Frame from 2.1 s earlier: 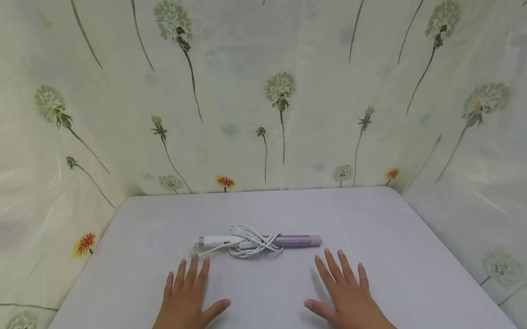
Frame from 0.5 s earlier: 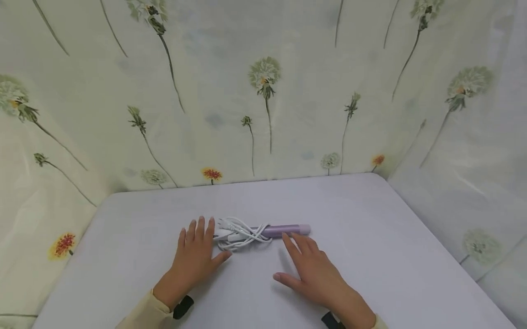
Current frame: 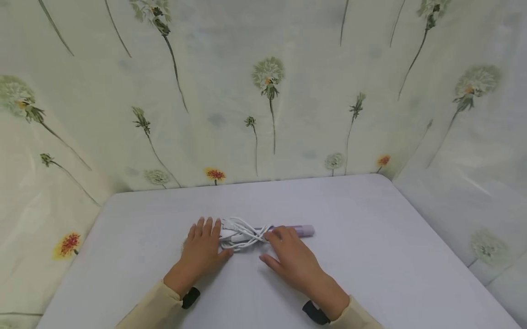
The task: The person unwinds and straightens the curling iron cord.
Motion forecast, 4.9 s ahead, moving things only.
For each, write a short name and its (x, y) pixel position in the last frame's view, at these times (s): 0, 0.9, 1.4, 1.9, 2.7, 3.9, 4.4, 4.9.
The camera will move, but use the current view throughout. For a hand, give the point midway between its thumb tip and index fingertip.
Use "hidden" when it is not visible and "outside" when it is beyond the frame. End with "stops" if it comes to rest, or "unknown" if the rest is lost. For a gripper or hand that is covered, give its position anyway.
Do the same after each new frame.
white and purple curling iron: (251, 234) (252, 234) (251, 235) (245, 226) (261, 243) (257, 236) (259, 244) (254, 244)
white power cord: (244, 235) (242, 237) (243, 235) (243, 229) (257, 237) (252, 235) (252, 232) (248, 231)
left hand: (237, 234) (238, 240) (235, 240) (227, 239) (233, 257) (233, 255) (232, 261) (229, 261)
right hand: (274, 244) (265, 244) (270, 240) (286, 245) (328, 219) (314, 260) (337, 217) (348, 212)

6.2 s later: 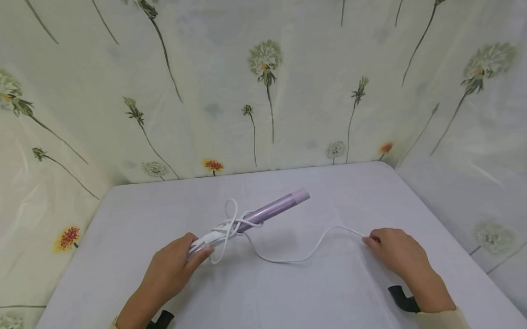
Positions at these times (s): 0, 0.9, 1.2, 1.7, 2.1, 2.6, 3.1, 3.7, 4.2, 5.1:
white and purple curling iron: (239, 227) (258, 225) (264, 234) (252, 244) (229, 222) (238, 232) (237, 241) (219, 232) (213, 219) (232, 220)
white power cord: (245, 233) (259, 230) (259, 232) (277, 206) (271, 288) (316, 207) (323, 180) (333, 177) (330, 185) (322, 205)
left hand: (219, 247) (237, 245) (237, 252) (225, 260) (213, 245) (217, 251) (218, 257) (203, 249) (201, 241) (221, 240)
right hand: (373, 241) (276, 231) (264, 225) (315, 188) (314, 246) (332, 203) (380, 169) (395, 172) unknown

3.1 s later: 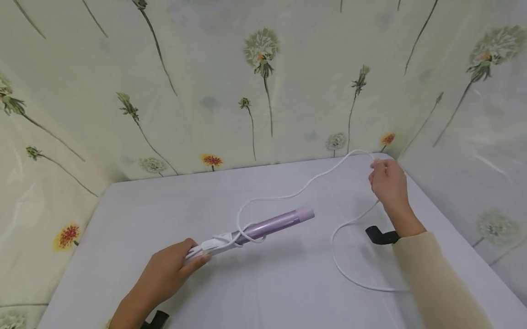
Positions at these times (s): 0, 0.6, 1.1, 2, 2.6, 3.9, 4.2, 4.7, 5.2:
white and purple curling iron: (236, 238) (218, 228) (212, 215) (231, 217) (224, 221) (216, 218) (216, 215) (228, 227) (237, 232)
white power cord: (323, 174) (334, 171) (330, 180) (323, 200) (292, 185) (304, 246) (312, 231) (303, 153) (323, 139)
left hand: (217, 254) (202, 246) (200, 237) (220, 236) (210, 240) (204, 239) (204, 237) (208, 240) (219, 238)
right hand: (382, 162) (397, 164) unknown

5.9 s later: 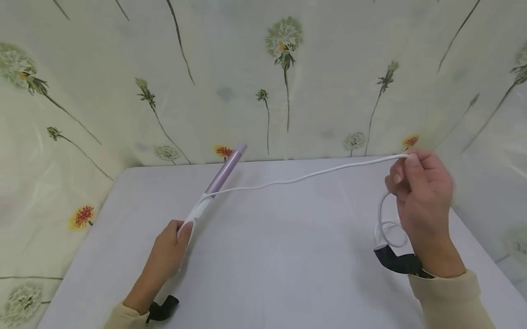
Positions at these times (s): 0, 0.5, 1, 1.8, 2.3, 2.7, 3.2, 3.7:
white and purple curling iron: (207, 196) (212, 200) (191, 190) (195, 198) (211, 208) (210, 195) stops
white power cord: (371, 162) (364, 190) (357, 223) (318, 167) (316, 171) (314, 171) stops
left hand: (201, 222) (203, 225) (188, 218) (194, 226) (201, 226) (196, 205) (194, 199) unknown

